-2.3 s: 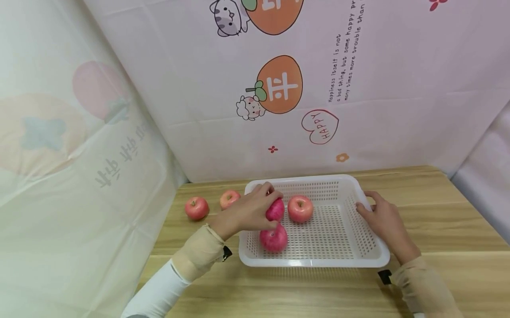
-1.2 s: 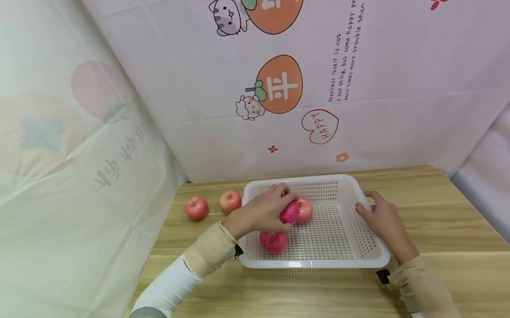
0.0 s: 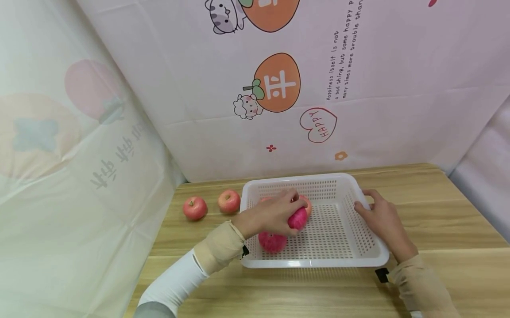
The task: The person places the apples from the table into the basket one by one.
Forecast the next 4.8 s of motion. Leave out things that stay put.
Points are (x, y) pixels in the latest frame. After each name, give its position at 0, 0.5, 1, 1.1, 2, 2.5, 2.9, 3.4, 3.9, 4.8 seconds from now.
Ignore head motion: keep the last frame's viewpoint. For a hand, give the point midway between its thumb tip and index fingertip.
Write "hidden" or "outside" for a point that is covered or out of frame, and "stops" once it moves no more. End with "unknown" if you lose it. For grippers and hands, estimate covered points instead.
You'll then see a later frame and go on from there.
dark pink apple: (296, 217) (299, 224) (300, 227) (300, 227) (302, 232) (304, 235) stops
left hand: (307, 221) (310, 227) (311, 230) (311, 231) (313, 234) (315, 239) (315, 241) (316, 242) (317, 241) (312, 230)

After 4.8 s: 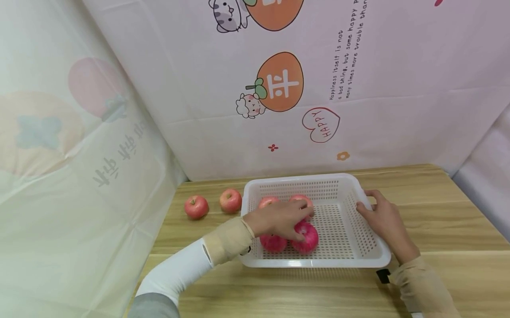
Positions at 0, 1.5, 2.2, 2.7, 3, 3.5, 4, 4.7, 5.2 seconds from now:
left hand: (313, 230) (277, 202) (259, 194) (249, 190) (242, 188) (239, 190) (240, 191) (241, 194) (242, 196)

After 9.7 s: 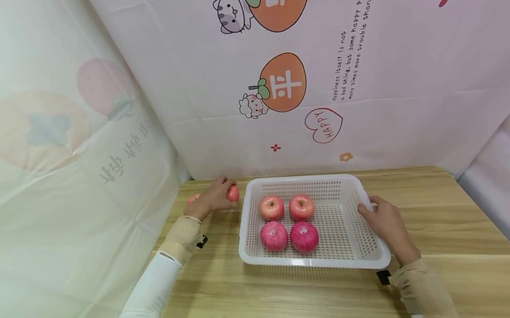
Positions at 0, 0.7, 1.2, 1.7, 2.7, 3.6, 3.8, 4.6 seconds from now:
light red apple: (229, 193) (231, 192) (231, 190) (230, 188) (240, 190) (252, 190) (254, 190) (267, 189)
left hand: (240, 193) (242, 192) (242, 191) (243, 188) (251, 191) (263, 192) (266, 192) (278, 191)

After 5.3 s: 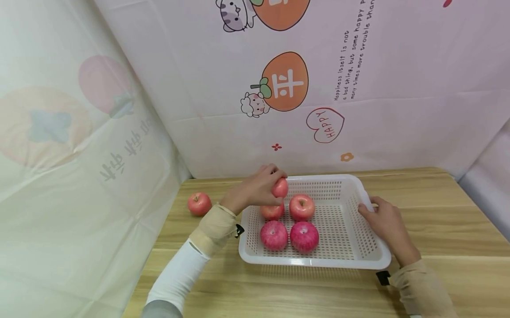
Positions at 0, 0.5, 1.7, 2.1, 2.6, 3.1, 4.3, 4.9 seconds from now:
light red apple: (277, 187) (285, 188) (301, 190) (308, 190) (316, 192) (320, 192) (333, 196) (335, 199)
left hand: (289, 190) (296, 190) (312, 193) (319, 192) (326, 193) (332, 194) (345, 198) (347, 200)

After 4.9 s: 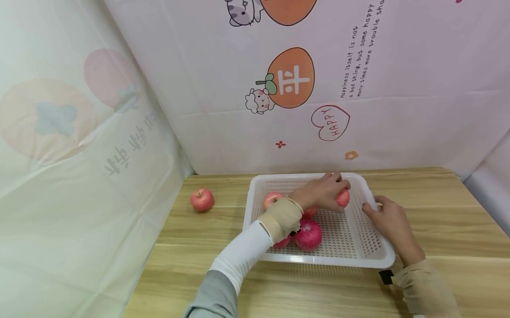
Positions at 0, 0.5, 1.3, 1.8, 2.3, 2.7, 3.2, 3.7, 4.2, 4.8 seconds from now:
left hand: (351, 199) (352, 201) (352, 204) (352, 206) (351, 207) (351, 208) (352, 207) (350, 204) (344, 198) (334, 193)

